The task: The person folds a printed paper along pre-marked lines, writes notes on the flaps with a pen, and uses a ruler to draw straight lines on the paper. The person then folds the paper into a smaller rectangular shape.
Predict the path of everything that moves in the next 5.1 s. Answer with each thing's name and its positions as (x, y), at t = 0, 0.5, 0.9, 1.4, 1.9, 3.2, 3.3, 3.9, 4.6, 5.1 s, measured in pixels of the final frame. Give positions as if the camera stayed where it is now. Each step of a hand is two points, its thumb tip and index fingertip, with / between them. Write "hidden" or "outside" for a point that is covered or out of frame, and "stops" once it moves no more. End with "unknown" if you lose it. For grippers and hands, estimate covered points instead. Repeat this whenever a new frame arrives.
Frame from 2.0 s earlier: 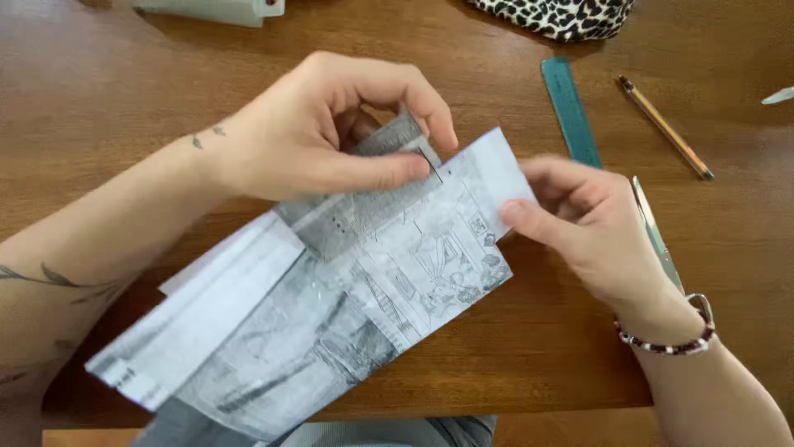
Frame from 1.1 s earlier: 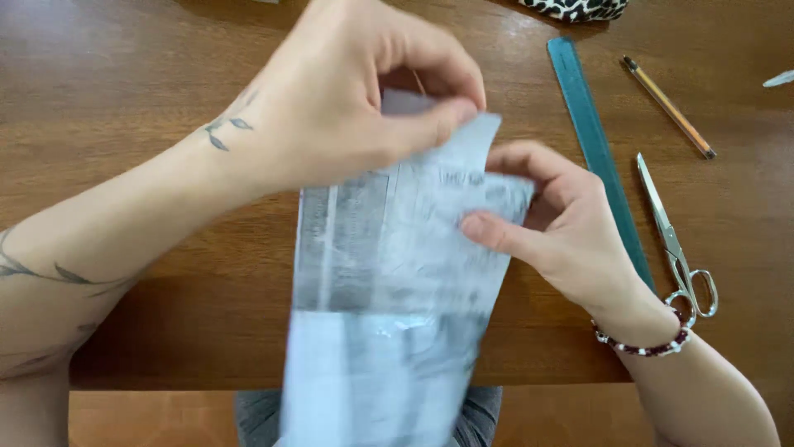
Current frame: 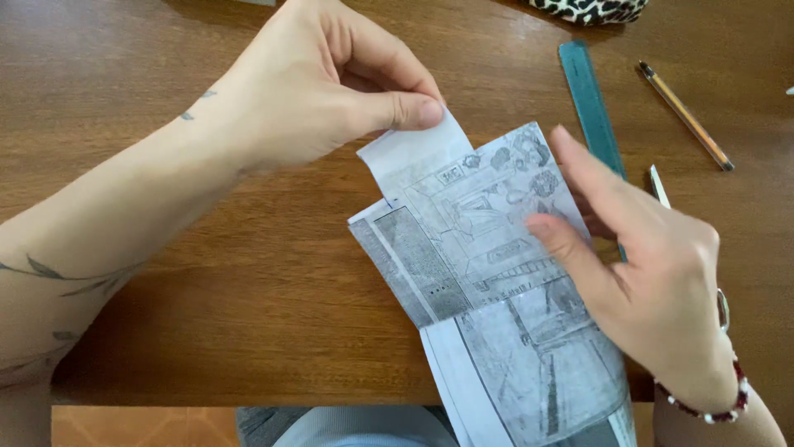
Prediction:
printed paper template with flaps: (496, 298) (468, 299) (465, 304) (428, 288) (441, 307) (428, 237) (424, 236) (429, 245) stops
left hand: (440, 117)/(442, 118) (458, 190)/(463, 190) (453, 201)/(457, 226) (453, 119)/(452, 84) (456, 201)/(421, 187) (245, 132)/(274, 58) (266, 113)/(288, 49) (431, 200)/(462, 135) (432, 201)/(468, 130) (412, 213)/(429, 127)
right hand: (540, 222)/(563, 137) (513, 258)/(533, 194) (504, 268)/(520, 211) (481, 245)/(533, 125) (506, 203)/(523, 155) (739, 86)/(759, 72) (696, 99)/(708, 82) (499, 206)/(487, 165) (492, 156)/(474, 111) (504, 162)/(492, 122)

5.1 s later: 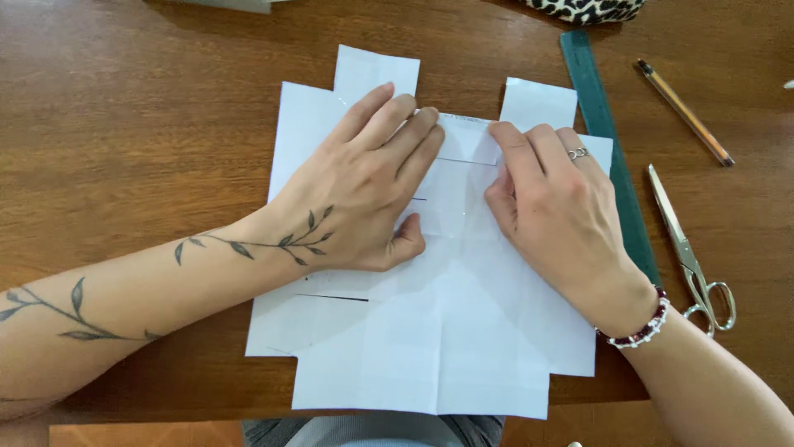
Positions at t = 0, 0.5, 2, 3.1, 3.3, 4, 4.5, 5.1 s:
printed paper template with flaps: (440, 246) (442, 236) (459, 230) (461, 225) (463, 225) (460, 234) (456, 240) (453, 223)
left hand: (419, 219)/(434, 133) (431, 217)/(441, 130) (459, 239)/(466, 150) (458, 227)/(493, 146) (462, 232)/(481, 152) (462, 230)/(477, 163) (449, 201)/(474, 165) (472, 313)/(471, 302)
right hand: (510, 165)/(497, 126) (505, 171)/(482, 116) (511, 170)/(498, 133) (517, 180)/(507, 165) (516, 182)/(508, 166) (515, 180)/(505, 160) (509, 192)/(499, 164) (601, 193)/(634, 245)

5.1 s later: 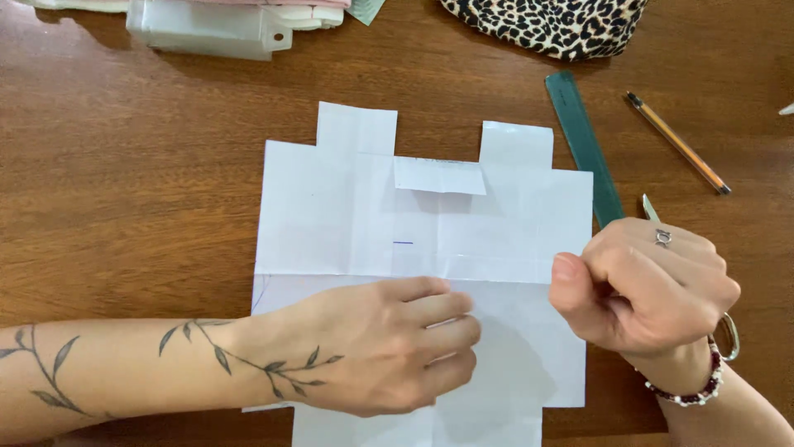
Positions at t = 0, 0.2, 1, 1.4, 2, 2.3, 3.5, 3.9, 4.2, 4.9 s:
printed paper template with flaps: (434, 271) (432, 269) (435, 283) (430, 278) (356, 298) (321, 286) outside outside (410, 377) (408, 381)
orange ballpoint pen: (679, 143) (679, 143) (679, 143) (679, 143) (665, 137) (679, 151) outside (699, 415) (575, 131) (617, 291)
left hand: (451, 361)/(451, 348) (443, 392)/(457, 346) (451, 321)/(459, 216) (441, 317)/(445, 221) (324, 282)/(430, 283) (371, 356)/(439, 337) outside (299, 415)/(223, 443) (268, 305)/(225, 292) (364, 428)/(358, 305)
right hand: (568, 250)/(605, 296) (555, 254)/(600, 301) (543, 273)/(589, 310) (539, 258)/(586, 298) (672, 151)/(666, 126) (687, 167)/(684, 114) outside outside/(718, 428) (501, 169)/(489, 117) (558, 258)/(523, 208)

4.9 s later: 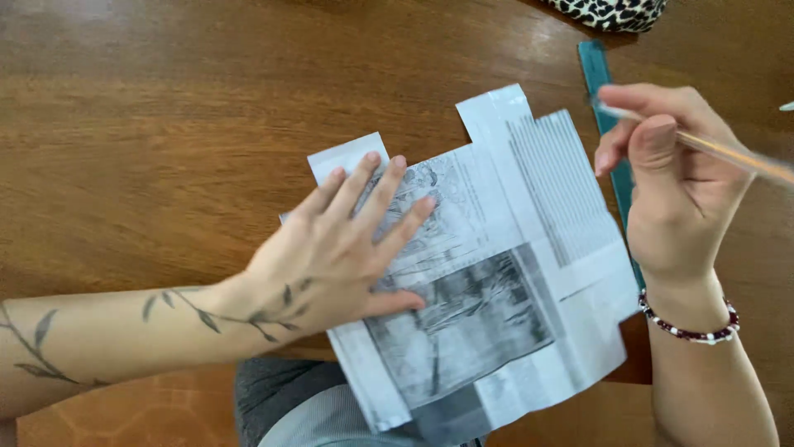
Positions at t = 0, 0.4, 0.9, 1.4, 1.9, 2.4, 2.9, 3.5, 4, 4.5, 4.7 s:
printed paper template with flaps: (471, 267) (497, 229) (490, 188) (478, 124) (482, 128) (481, 132) (480, 134) (477, 148) (478, 163) stops
orange ballpoint pen: (707, 147) (613, 45) (468, 19) outside (459, 13) (454, 11) (458, 20) (466, 24) (472, 26) (464, 25) (464, 26)
left hand: (423, 311)/(433, 195) (373, 261)/(402, 181) (372, 258)/(389, 150) (350, 163)/(380, 141) (352, 162)/(381, 139) (353, 166)/(380, 141) (350, 166)/(379, 143) (353, 175)/(382, 146) (359, 216)/(384, 154) stops
right hand: (656, 122)/(610, 101) (542, 81)/(521, 111) (410, 126)/(414, 124) (405, 118)/(407, 122) (416, 127)/(421, 129) (416, 120)/(418, 127) (420, 120)/(422, 127) (429, 117)/(432, 125) (437, 114)/(445, 115) (428, 118)/(435, 118) (430, 112)/(437, 111)

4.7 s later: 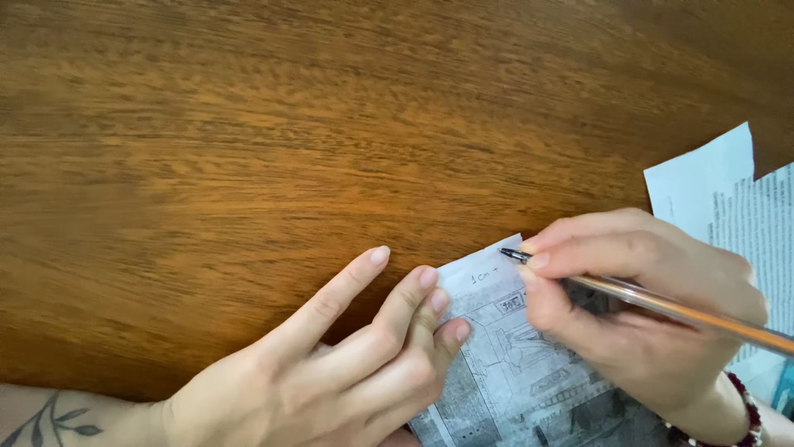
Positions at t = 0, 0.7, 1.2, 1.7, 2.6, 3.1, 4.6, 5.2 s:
printed paper template with flaps: (602, 391) (599, 389) (608, 393) (657, 441) (616, 380) (629, 367) (685, 382) (616, 350)
orange ballpoint pen: (658, 303) (654, 303) (685, 274) (777, 246) outside outside outside outside
left hand: (429, 433)/(454, 322) (433, 439)/(457, 322) outside/(464, 318) outside/(434, 367) (613, 353)/(634, 249) (619, 339)/(639, 244) (645, 436)/(668, 336) (561, 426)/(649, 282)
right hand: (522, 251)/(536, 265) (519, 251)/(532, 269) (544, 250)/(565, 251) outside (726, 182)/(770, 174) (619, 180)/(641, 179) (681, 151)/(717, 148) (656, 164)/(701, 163)

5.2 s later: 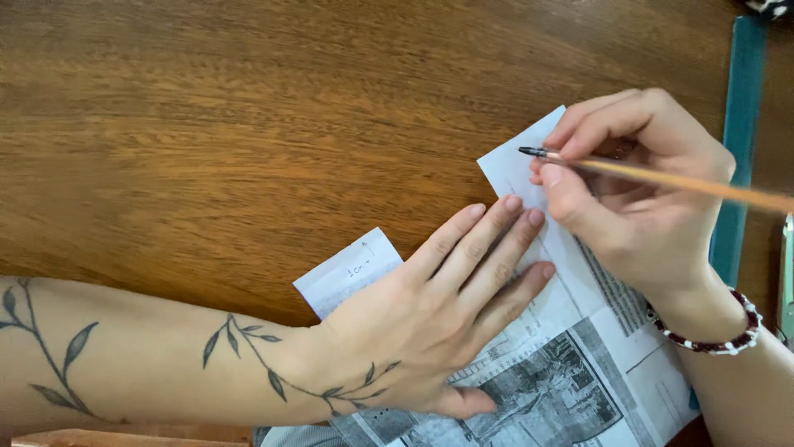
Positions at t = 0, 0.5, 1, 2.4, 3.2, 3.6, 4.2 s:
orange ballpoint pen: (676, 181) (653, 180) (650, 182) (646, 180) (648, 179) (655, 170) (660, 167)
right hand: (544, 158)/(572, 154) (520, 171)/(532, 171) (524, 169)/(537, 169) (526, 165)/(538, 162) (530, 164)/(542, 164) (545, 154)/(562, 150) (548, 149)/(565, 148)

